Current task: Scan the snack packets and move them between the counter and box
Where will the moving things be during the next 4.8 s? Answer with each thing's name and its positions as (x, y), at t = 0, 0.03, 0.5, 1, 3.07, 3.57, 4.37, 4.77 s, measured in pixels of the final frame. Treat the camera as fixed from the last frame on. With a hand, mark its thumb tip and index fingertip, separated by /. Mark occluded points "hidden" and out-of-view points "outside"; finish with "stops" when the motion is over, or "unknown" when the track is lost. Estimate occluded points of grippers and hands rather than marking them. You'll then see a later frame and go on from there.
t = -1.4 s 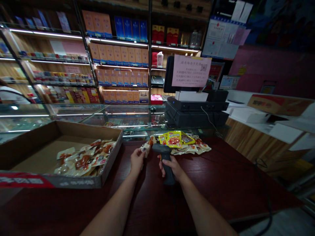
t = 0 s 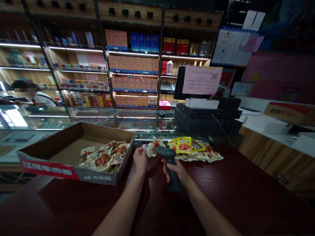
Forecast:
dark gray barcode scanner: (170, 165) (168, 164) (143, 161) (180, 152) (187, 156) (178, 168) stops
cream and orange snack packet: (151, 148) (149, 148) (97, 151) hidden hidden hidden hidden hidden
cream and orange snack packet: hidden hidden hidden hidden (135, 154) (133, 163) (145, 149) (148, 148)
left hand: (145, 148)/(144, 148) (143, 147)/(142, 147) (100, 145)/(88, 146) unknown
right hand: (167, 164)/(163, 161) (165, 164)/(161, 161) (139, 162)/(136, 158) (176, 153)/(172, 150) (184, 158)/(178, 153) (177, 170)/(170, 168) (178, 165)/(171, 165) (177, 166)/(169, 165)

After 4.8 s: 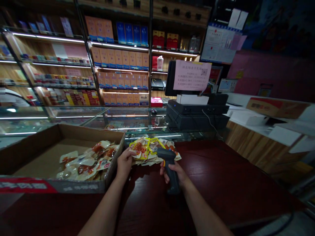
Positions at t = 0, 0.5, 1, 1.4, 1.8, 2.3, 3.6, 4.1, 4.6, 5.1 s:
dark gray barcode scanner: (170, 167) (167, 166) (168, 168) (169, 165) (168, 162) (176, 160) (175, 163) (178, 160) (159, 172) (159, 174)
cream and orange snack packet: (138, 149) (137, 149) (134, 148) (142, 148) (158, 165) (164, 158) (163, 160) (158, 151) (150, 144) (148, 146)
left hand: (130, 157)/(136, 155) (132, 151)/(132, 152) (132, 147)/(132, 149) (142, 141)/(140, 144) (158, 155)/(158, 157) (157, 160)/(155, 163) (157, 163)/(155, 167) (149, 157)/(147, 161) (141, 153)/(141, 156) (140, 153)/(140, 154)
right hand: (169, 165)/(161, 165) (165, 166)/(160, 166) (166, 166)/(160, 165) (168, 165)/(161, 163) (165, 162)/(162, 158) (175, 158)/(171, 153) (173, 160)/(171, 157) (176, 159)/(175, 153) (153, 179)/(154, 175) (154, 183)/(154, 178)

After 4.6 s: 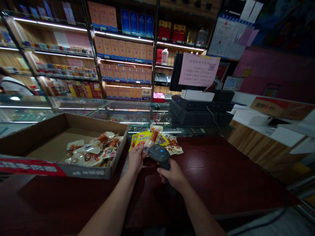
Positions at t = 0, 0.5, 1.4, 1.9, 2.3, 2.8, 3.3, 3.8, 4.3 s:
dark gray barcode scanner: (163, 163) (163, 165) (122, 155) (161, 151) (161, 155) (157, 160) (157, 160) (151, 155) (120, 151)
cream and orange snack packet: (154, 137) (152, 139) (95, 144) (104, 140) hidden hidden hidden hidden hidden
yellow snack packet: (143, 139) (143, 139) (143, 139) (143, 141) (135, 137) (140, 140) (141, 141) (130, 135) (97, 140)
left hand: (145, 145)/(145, 148) (144, 145)/(144, 146) (88, 136)/(87, 136) (151, 154)/(146, 138) (131, 141)/(132, 135) (128, 140)/(132, 134) (130, 140)/(134, 134) (119, 134)/(123, 128) (87, 135)/(82, 131)
right hand: (157, 169)/(158, 166) (158, 172)/(158, 168) (114, 160)/(114, 156) (157, 153)/(155, 151) (157, 158)/(154, 154) (153, 163)/(151, 159) (153, 162)/(151, 160) (147, 157)/(144, 155) (110, 155)/(113, 154)

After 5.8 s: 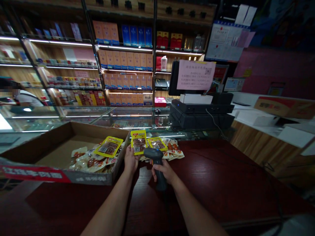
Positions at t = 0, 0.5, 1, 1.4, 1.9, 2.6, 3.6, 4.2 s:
dark gray barcode scanner: (157, 165) (157, 165) (146, 156) (124, 157) (157, 155) (167, 157) (161, 163) (159, 161)
yellow snack packet: (139, 142) (139, 142) (125, 134) (103, 144) stops
yellow snack packet: (157, 144) (157, 144) (157, 144) (157, 144) (142, 144) hidden (144, 140) (143, 139)
left hand: (133, 146)/(133, 145) (133, 146)/(133, 144) (119, 137)/(120, 133) (94, 140)/(92, 136) (142, 145)/(142, 147) unknown
right hand: (153, 166)/(151, 163) (153, 165)/(151, 163) (141, 156)/(140, 156) (117, 156)/(119, 157) (151, 153)/(150, 153) (163, 156)/(161, 155) (157, 163)/(156, 163) (155, 160)/(153, 159)

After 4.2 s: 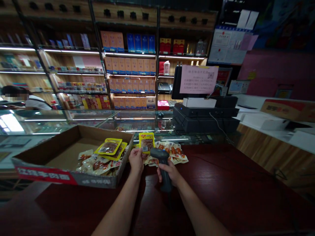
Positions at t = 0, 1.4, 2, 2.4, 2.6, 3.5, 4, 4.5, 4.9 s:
dark gray barcode scanner: (163, 165) (163, 160) (158, 167) (158, 168) (158, 168) (157, 163) (136, 159) (143, 160) (165, 158)
yellow snack packet: (147, 143) (116, 150) stops
yellow snack packet: hidden (138, 149) (138, 145) (142, 147) (142, 147) (140, 143) (108, 146) (112, 149) (116, 151)
left hand: (142, 147)/(139, 151) (141, 157)/(139, 151) (132, 150)/(136, 148) (137, 152)/(140, 148) (137, 152)/(141, 148) (132, 148)/(136, 143) (108, 146)/(102, 144) unknown
right hand: (159, 164)/(157, 163) (159, 158)/(157, 159) (154, 166)/(153, 166) (153, 167)/(153, 166) (153, 167)/(152, 167) (152, 161)/(151, 162) (131, 157)/(130, 157) (137, 159)/(137, 158) (161, 155)/(160, 156)

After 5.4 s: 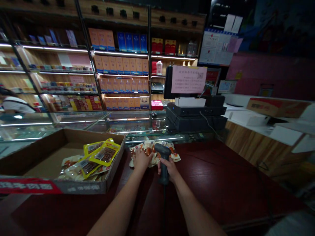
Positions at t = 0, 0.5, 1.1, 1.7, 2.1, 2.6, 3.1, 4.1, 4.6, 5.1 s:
dark gray barcode scanner: (164, 160) (162, 162) (161, 162) (160, 163) (142, 158) (132, 162) (159, 158) (158, 163) (161, 161) (158, 161)
cream and orange snack packet: (137, 153) (137, 149) (138, 151) (137, 151) (112, 140) (100, 146) (99, 151) stops
cream and orange snack packet: hidden hidden hidden hidden (132, 157) (135, 154) (138, 152) stops
left hand: (153, 153)/(147, 152) (138, 155)/(134, 154) (138, 157)/(135, 155) (138, 155)/(134, 154) (113, 145)/(107, 143) (99, 145)/(96, 142) (143, 154)/(138, 151) (126, 152)/(133, 147) (127, 152)/(134, 147) (129, 151)/(135, 147)
right hand: (160, 158)/(159, 158) (157, 160)/(157, 160) (156, 162)/(157, 162) (155, 162)/(154, 161) (136, 157)/(135, 157) (125, 161)/(125, 160) (155, 157)/(154, 158) (153, 162)/(153, 162) (156, 158)/(156, 160) (153, 158)/(153, 159)

